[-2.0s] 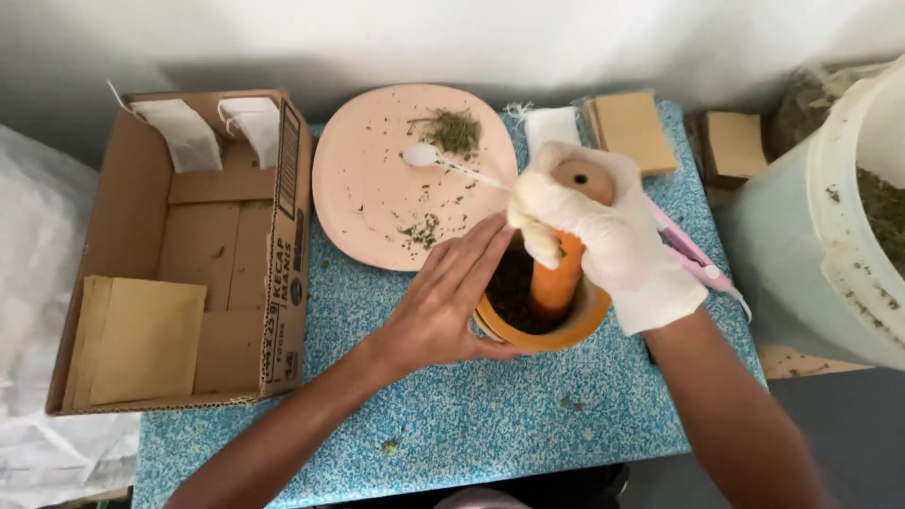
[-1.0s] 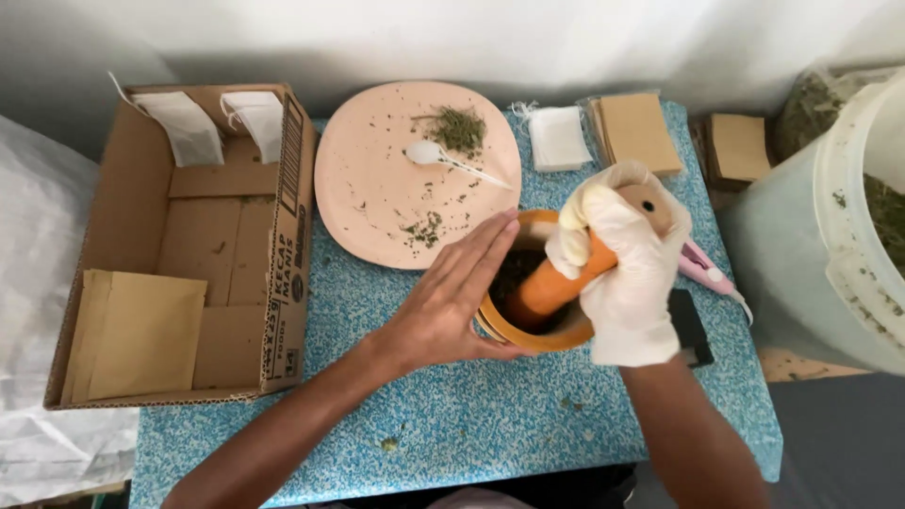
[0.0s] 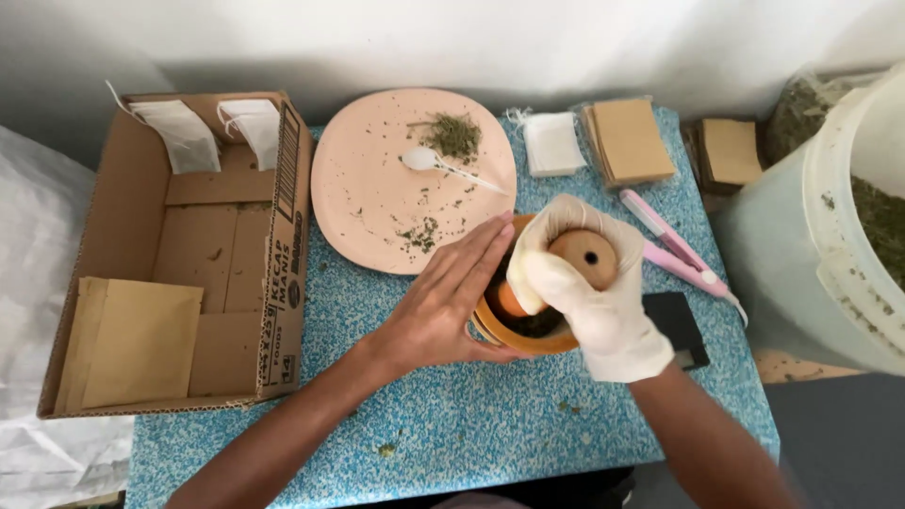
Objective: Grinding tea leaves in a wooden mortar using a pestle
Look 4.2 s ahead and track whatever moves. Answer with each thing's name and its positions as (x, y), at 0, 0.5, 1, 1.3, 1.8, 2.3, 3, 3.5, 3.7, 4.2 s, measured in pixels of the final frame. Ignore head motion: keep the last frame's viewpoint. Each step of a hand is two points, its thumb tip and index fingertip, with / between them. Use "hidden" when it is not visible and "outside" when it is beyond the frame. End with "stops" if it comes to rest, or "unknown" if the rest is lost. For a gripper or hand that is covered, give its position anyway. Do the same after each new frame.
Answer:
orange wooden pestle: (547, 280) (570, 237) (560, 237) (575, 241) (601, 235) (556, 248) (549, 248) (560, 266) (557, 243) (561, 259)
right hand: (519, 250)/(527, 266) (534, 204)/(545, 215) (580, 144)/(579, 180) (523, 178)/(543, 211) (600, 158)/(602, 187) (546, 187)/(553, 206) (533, 196)/(540, 213) (555, 210)/(560, 224) (542, 191)/(552, 203) (561, 186)/(569, 214)

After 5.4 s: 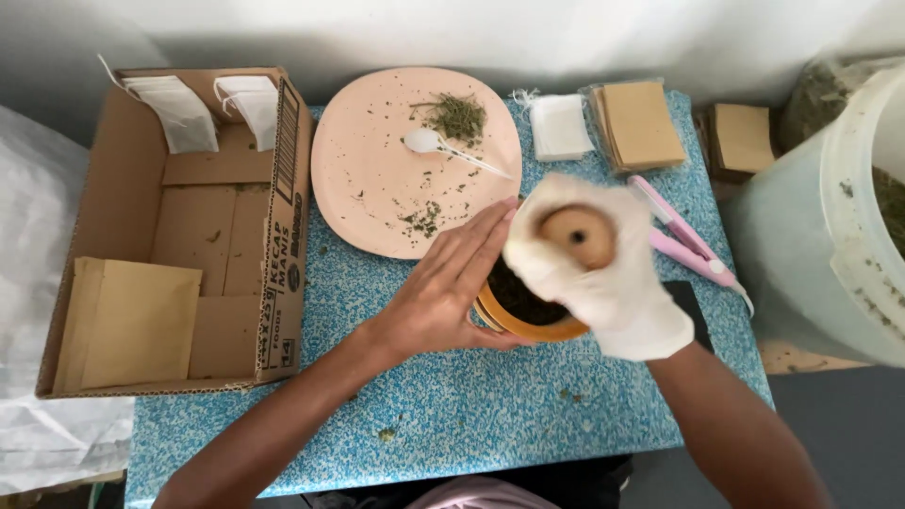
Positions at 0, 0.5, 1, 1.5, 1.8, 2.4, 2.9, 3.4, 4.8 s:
orange wooden pestle: (556, 256) (610, 241) (606, 234) (565, 248) (604, 246) (554, 239) (557, 254) (560, 251) (575, 259)
left hand: (532, 347)/(507, 220) (529, 349)/(510, 214) (535, 348)/(508, 217) (522, 373)/(509, 220) (529, 349)/(500, 221) (550, 359)/(496, 236) (537, 357)/(492, 231) (530, 363)/(498, 219) (543, 358)/(505, 223)
right hand: (515, 238)/(528, 246) (649, 163)/(632, 195) (656, 191)/(663, 190) (595, 187)/(593, 200) (626, 181)/(611, 207) (564, 203)/(591, 177) (551, 194)/(558, 202) (548, 201)/(558, 200) (578, 202)/(568, 222)

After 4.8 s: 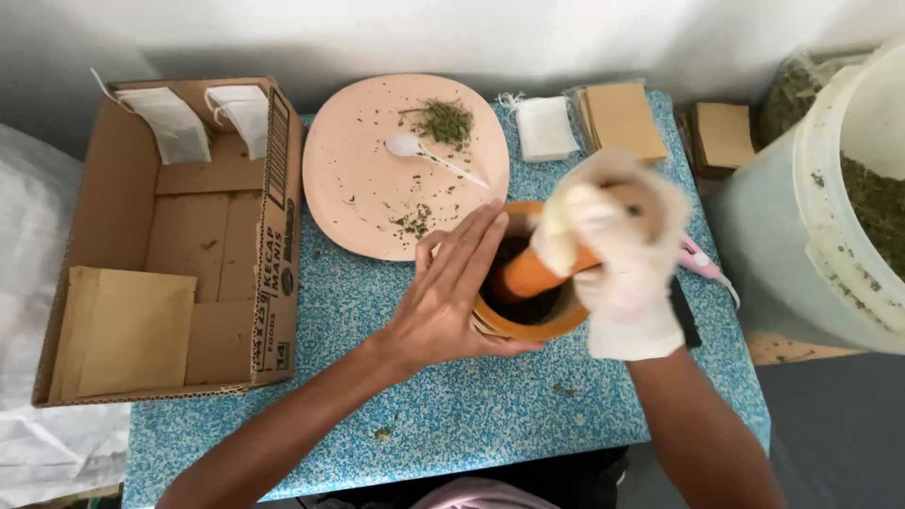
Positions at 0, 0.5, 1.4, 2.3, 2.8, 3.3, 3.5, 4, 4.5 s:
orange wooden pestle: (561, 253) (595, 242) (598, 230) (562, 244) (553, 256) (578, 243) (551, 249) (570, 251) (542, 251)
right hand: (562, 198)/(554, 218) (620, 186)/(606, 197) (610, 193)/(599, 177) (543, 211)/(548, 207) (508, 214)/(517, 216) (553, 166)/(554, 172) (511, 190)/(522, 191) (559, 195)/(564, 202) (538, 194)/(538, 199)

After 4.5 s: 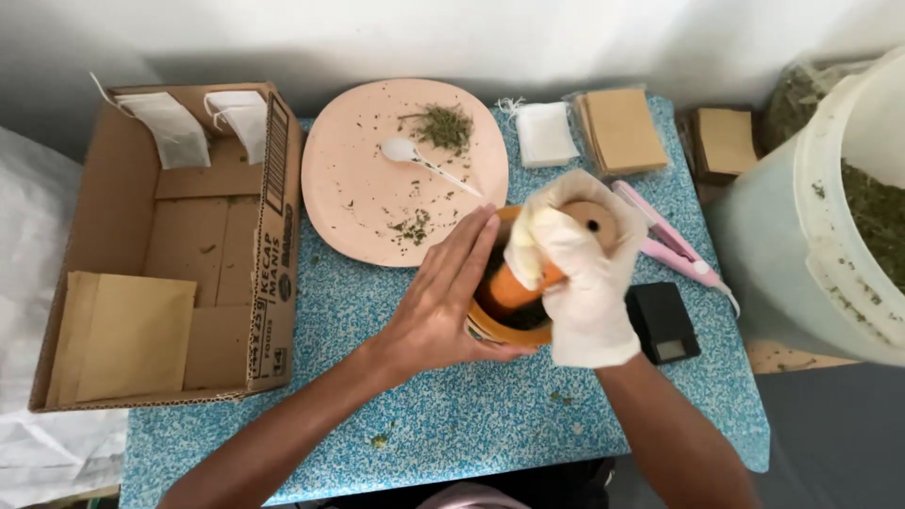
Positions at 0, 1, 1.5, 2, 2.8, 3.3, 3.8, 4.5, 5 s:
orange wooden pestle: (539, 264) (556, 286) (544, 236) (569, 285) (585, 273) (542, 249) (558, 251) (566, 267) (527, 240)
left hand: (527, 363)/(493, 226) (529, 361)/(492, 228) (531, 361)/(492, 229) (527, 363)/(491, 227) (542, 347)/(479, 242) (541, 348)/(469, 225) (521, 365)/(486, 212) (525, 357)/(480, 214) (523, 359)/(477, 216)
right hand: (535, 208)/(536, 212) (543, 243)/(539, 261) (549, 167)/(539, 193) (560, 249)/(566, 272) (604, 226)/(599, 243) (565, 197)/(555, 220) (552, 214)/(555, 219) (577, 210)/(571, 236) (551, 165)/(551, 201)

